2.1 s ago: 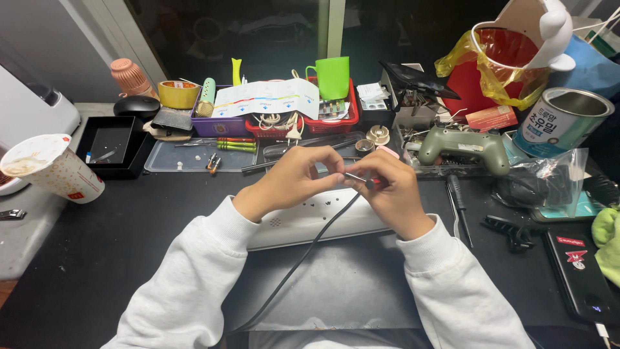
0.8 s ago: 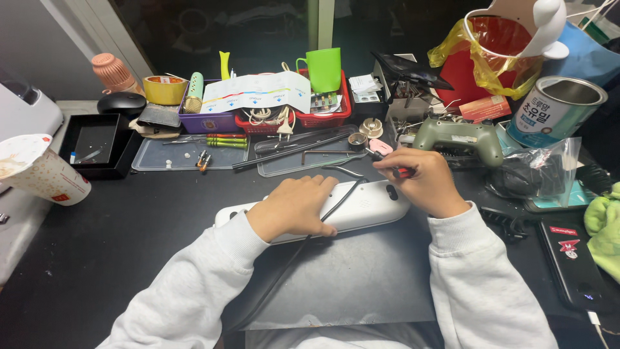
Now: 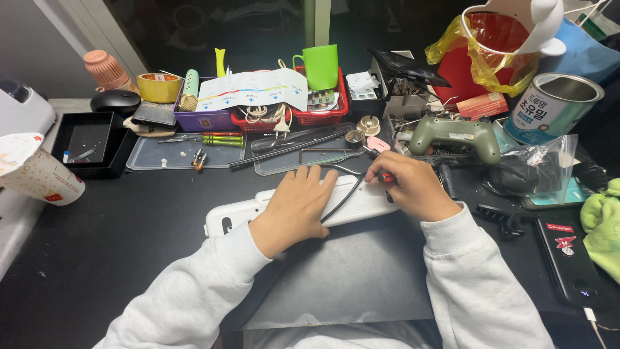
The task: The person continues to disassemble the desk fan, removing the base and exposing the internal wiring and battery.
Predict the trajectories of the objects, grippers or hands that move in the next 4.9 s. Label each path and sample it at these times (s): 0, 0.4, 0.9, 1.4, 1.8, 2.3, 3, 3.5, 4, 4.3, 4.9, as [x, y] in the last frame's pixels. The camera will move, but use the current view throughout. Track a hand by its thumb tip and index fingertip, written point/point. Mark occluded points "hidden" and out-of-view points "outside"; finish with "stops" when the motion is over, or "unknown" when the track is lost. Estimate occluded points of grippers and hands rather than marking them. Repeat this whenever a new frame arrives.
white oblong fan base with black cord: [305, 206] [305, 208] [305, 207] [304, 206] [304, 205] [303, 205] [311, 217] stops
red-handled screwdriver: [386, 177] [384, 183] [379, 187] [377, 188] [378, 188] [395, 169] [392, 162] [390, 163] [389, 163] [388, 163] [380, 160]
left hand: [323, 234]/[331, 178] [323, 240]/[332, 177] [330, 244]/[330, 178] [330, 242]/[328, 177] [331, 241]/[327, 177] [331, 237]/[328, 175] [337, 240]/[331, 193] [339, 238]/[333, 191] stops
right hand: [382, 182]/[374, 182] [379, 189]/[373, 189] [372, 193]/[370, 192] [371, 195]/[367, 188] [370, 197]/[368, 190] [392, 176]/[371, 169] [396, 164]/[399, 139] [396, 161]/[394, 136] [397, 162]/[393, 134] [392, 164]/[402, 136] [383, 165]/[396, 132]

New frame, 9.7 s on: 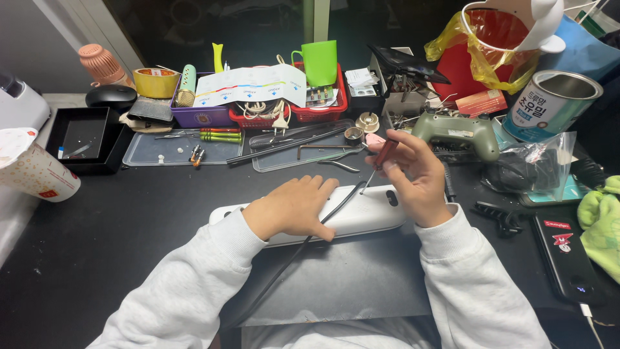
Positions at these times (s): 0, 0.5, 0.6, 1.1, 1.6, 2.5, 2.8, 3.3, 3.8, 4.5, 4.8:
right hand: [384, 162]/[388, 129] [377, 163]/[391, 131] [377, 163]/[392, 132] [390, 156]/[394, 126] [385, 161]/[395, 131] [382, 167]/[386, 139] [377, 169]/[391, 142] [389, 159]/[386, 133] [383, 168]/[396, 148] [384, 166]/[384, 137] [380, 169]/[389, 147]

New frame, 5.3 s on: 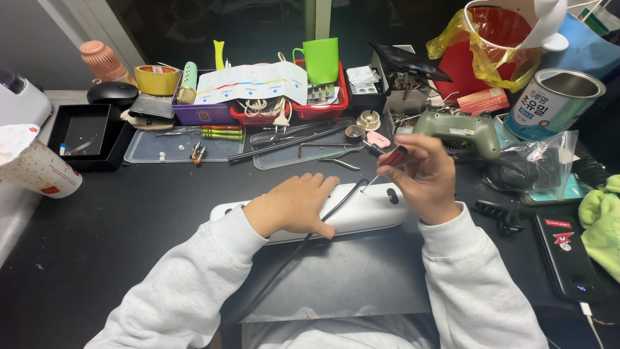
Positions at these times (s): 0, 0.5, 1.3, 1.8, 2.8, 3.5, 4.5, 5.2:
white oblong fan base with black cord: [310, 211] [310, 211] [310, 212] [309, 212] [309, 212] [310, 212] [310, 212] [279, 218]
red-handled screwdriver: [387, 164] [386, 169] [397, 164] [378, 165] [387, 161] [391, 158] [391, 158] [398, 159]
left hand: [337, 231]/[334, 182] [337, 232]/[334, 182] [337, 232]/[334, 181] [337, 232]/[333, 183] [337, 232]/[334, 182] [338, 232]/[333, 181] [336, 232]/[333, 181] [298, 236]/[304, 189]
right hand: [377, 167]/[395, 139] [382, 170]/[387, 152] [385, 159]/[414, 146] [382, 166]/[378, 144] [383, 161]/[398, 138] [384, 156]/[405, 137] [385, 154]/[404, 134] [403, 152]/[414, 128]

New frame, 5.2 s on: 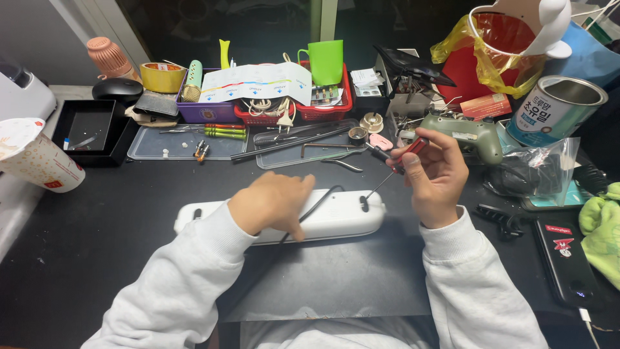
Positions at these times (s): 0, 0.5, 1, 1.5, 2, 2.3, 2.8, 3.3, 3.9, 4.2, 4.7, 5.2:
left hand: [300, 236]/[307, 189] [283, 159]/[269, 147] [271, 162]/[274, 161] [263, 164]/[265, 163] [266, 167]/[262, 159] [262, 157]/[261, 155] [260, 152]/[261, 154] [259, 151]/[261, 153] [255, 147]/[261, 143] [260, 145]/[267, 137] [325, 186]/[336, 172] [344, 206]/[362, 185]
right hand: [407, 154]/[418, 131] [406, 153]/[418, 131] [401, 155]/[410, 132] stops

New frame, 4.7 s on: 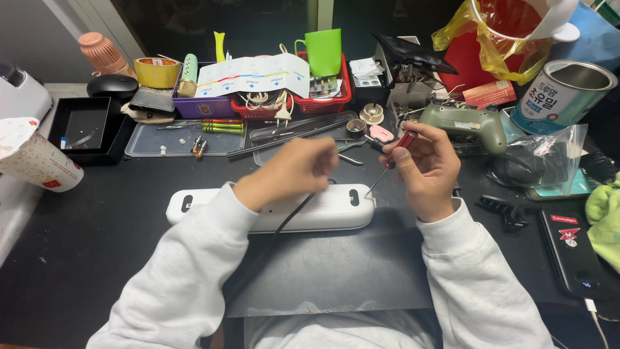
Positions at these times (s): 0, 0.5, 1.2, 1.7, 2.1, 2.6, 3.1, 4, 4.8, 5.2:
red-handled screwdriver: [395, 154] [395, 155] [395, 154] [395, 155] [392, 155] [385, 159] [384, 160] [382, 168] stops
left hand: [324, 180]/[335, 165] [344, 199]/[362, 178] [347, 199]/[367, 182] [344, 199]/[366, 180] [352, 225]/[358, 181] stops
right hand: [397, 147]/[405, 124] [397, 147]/[406, 124] [397, 148]/[406, 124] [398, 147]/[406, 124] [402, 145]/[410, 120] [396, 155]/[396, 127] [394, 159]/[393, 130] [395, 165]/[386, 145] stops

